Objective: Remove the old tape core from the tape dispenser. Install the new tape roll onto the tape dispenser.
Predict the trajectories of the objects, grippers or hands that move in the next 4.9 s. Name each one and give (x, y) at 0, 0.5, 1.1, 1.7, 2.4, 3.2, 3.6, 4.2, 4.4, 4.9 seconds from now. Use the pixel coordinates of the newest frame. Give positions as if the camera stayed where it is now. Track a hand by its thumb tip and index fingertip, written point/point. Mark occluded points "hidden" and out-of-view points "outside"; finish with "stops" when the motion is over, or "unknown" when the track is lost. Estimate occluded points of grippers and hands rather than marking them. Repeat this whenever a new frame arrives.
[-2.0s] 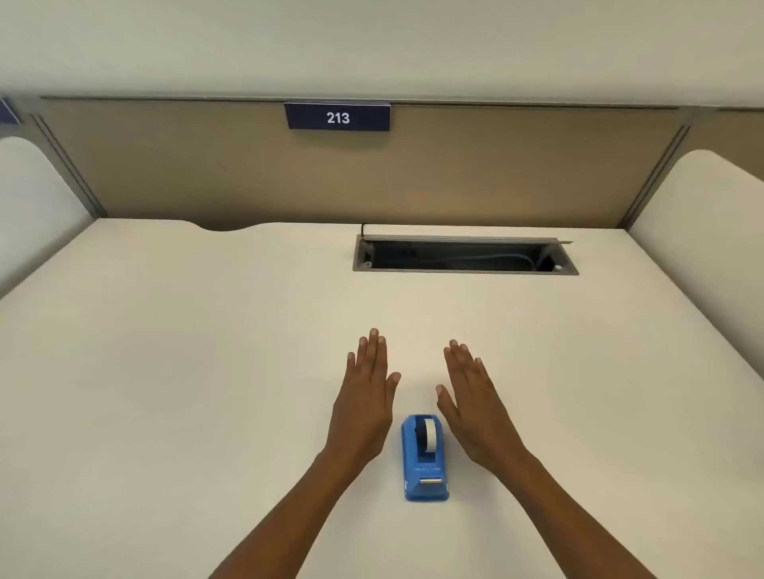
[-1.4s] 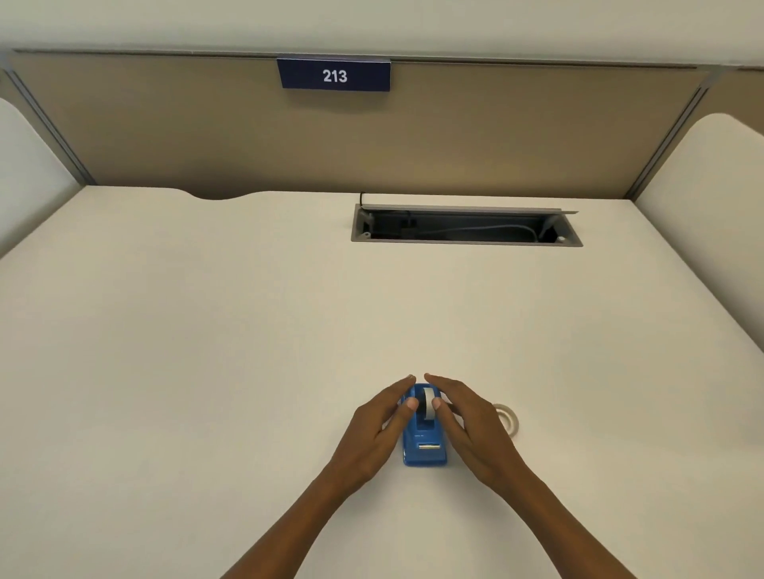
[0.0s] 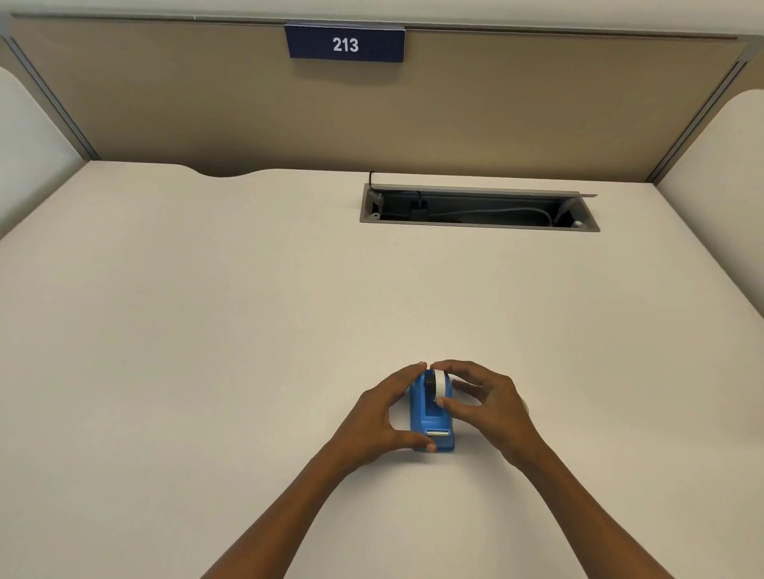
white tape core: (439, 386) (438, 371) (440, 362) (440, 356) (435, 327) stops
black plastic spindle: (430, 386) (429, 369) (429, 357) (429, 358) (412, 355) (419, 364) (429, 372) (437, 377) (436, 386) (440, 378)
clear tape roll: (512, 407) (512, 407) (512, 407) (512, 407) (512, 407) (504, 404) (474, 375) (443, 374) (440, 386) (445, 372)
left hand: (436, 443)/(426, 364) (441, 444)/(428, 362) (430, 364)/(430, 342) (425, 354)/(427, 345) (409, 355)/(407, 345) (416, 367)/(414, 351) (430, 377)/(426, 355) (436, 383)/(431, 365) (437, 391)/(439, 371) (430, 396)/(418, 361)
right hand: (435, 398)/(435, 365) (435, 382)/(432, 350) (447, 350)/(429, 347) (436, 366)/(436, 334) (433, 338)/(439, 315) (488, 427)/(486, 390) (469, 397)/(469, 355) (450, 404)/(447, 356) (444, 412)/(438, 363) (443, 395)/(448, 356)

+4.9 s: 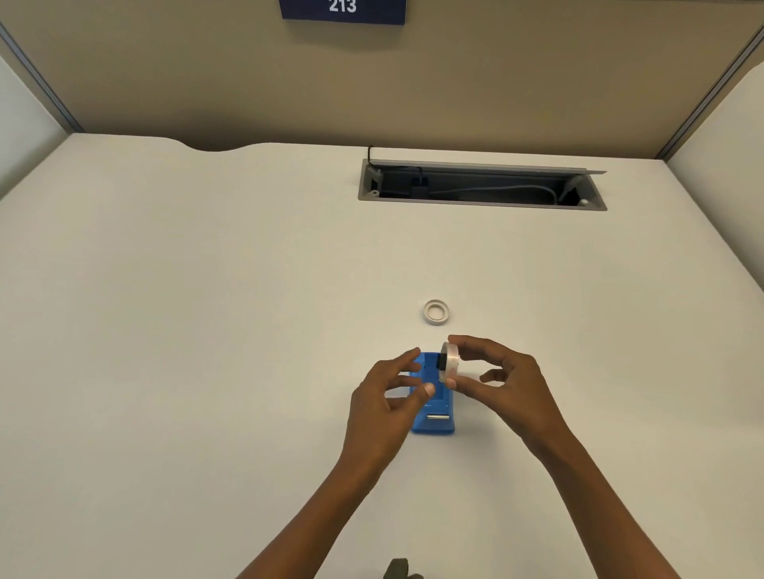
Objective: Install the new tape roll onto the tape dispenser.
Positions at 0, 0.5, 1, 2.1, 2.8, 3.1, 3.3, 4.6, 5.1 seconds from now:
black plastic spindle: (442, 362) (430, 365) (430, 369) stops
clear tape roll: (451, 362) (440, 364) (438, 367) (437, 374) stops
left hand: (431, 380)/(419, 345) (413, 379)/(407, 354) (415, 374)/(408, 350) (438, 379)/(434, 346) (439, 382)/(437, 350) (437, 384)/(437, 350) (437, 385)/(439, 347) (442, 385)/(436, 349) (439, 383)/(431, 347)
right hand: (444, 379)/(449, 339) (433, 378)/(438, 341) (434, 382)/(437, 347) (453, 374)/(434, 357) (448, 364)/(432, 349) (448, 361)/(436, 338) (448, 370)/(435, 360) (441, 376)/(440, 358) (441, 378)/(435, 353)

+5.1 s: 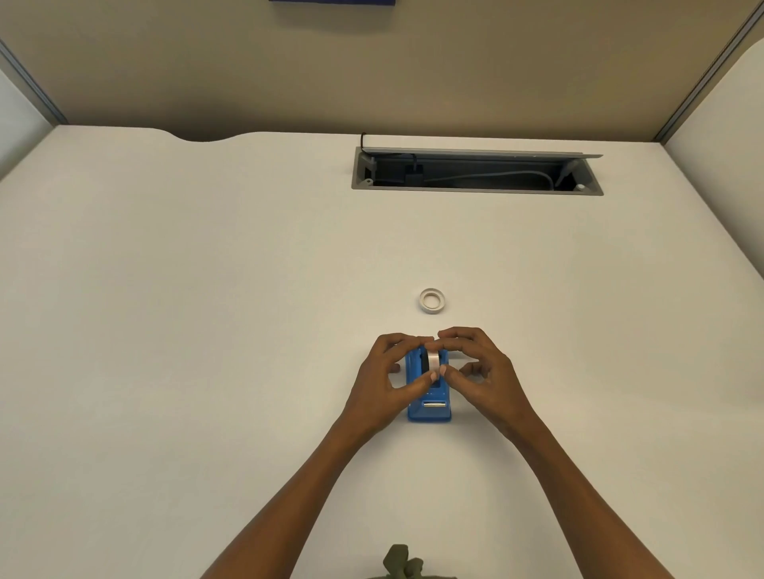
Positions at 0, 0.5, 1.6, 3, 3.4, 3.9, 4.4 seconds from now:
right hand: (437, 366)/(431, 342) (431, 358)/(430, 337) (431, 340)/(431, 337) (433, 362)/(428, 338) (432, 355)/(429, 341) (433, 341)/(427, 338) (448, 360)/(433, 347)

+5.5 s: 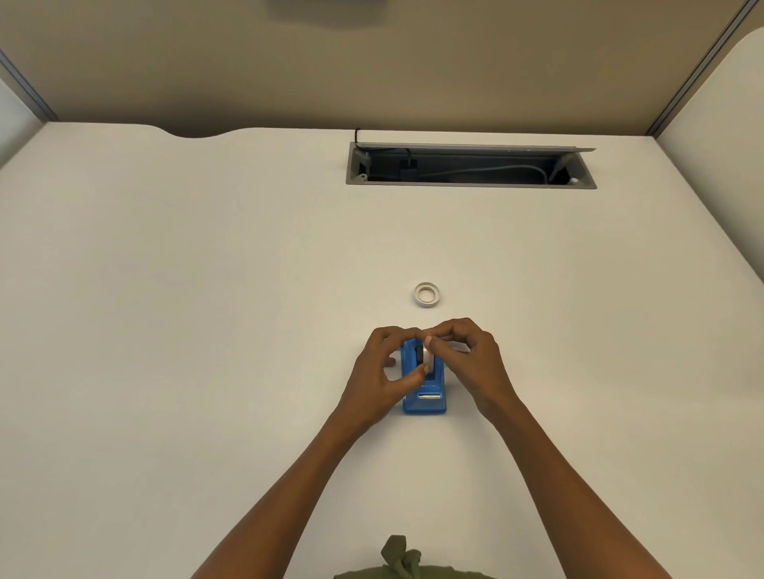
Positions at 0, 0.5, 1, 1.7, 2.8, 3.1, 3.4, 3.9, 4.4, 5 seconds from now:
right hand: (427, 337)/(426, 333) (438, 353)/(428, 338) (427, 353)/(428, 332) (430, 337)/(424, 327) (426, 354)/(427, 338) (425, 339)/(424, 336) (428, 337)/(424, 336) (427, 356)/(425, 329) (426, 350)/(430, 338) (435, 329)/(432, 337)

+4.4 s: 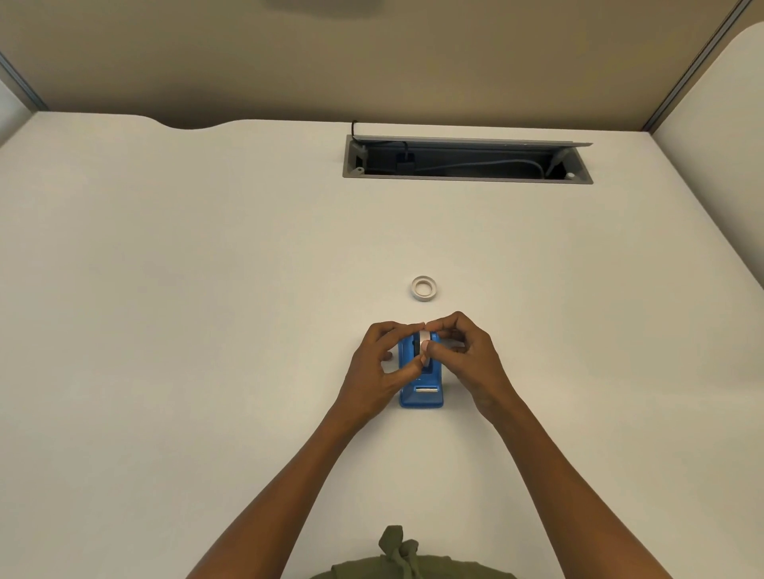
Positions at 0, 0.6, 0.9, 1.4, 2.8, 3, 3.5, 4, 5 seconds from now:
left hand: (421, 355)/(421, 324) (424, 359)/(420, 325) (424, 358)/(419, 325) (426, 362)/(420, 323) (431, 404)/(414, 325) (430, 403)/(415, 324) (431, 400)/(416, 324) (433, 401)/(415, 323) (404, 316)/(385, 274)
right hand: (424, 344)/(428, 331) (433, 323)/(429, 330) (423, 345)/(423, 326) (423, 337)/(424, 335) (433, 386)/(434, 375) (433, 394)/(434, 383) (428, 401)/(433, 389) (427, 399)/(432, 390) (478, 362)/(474, 346)

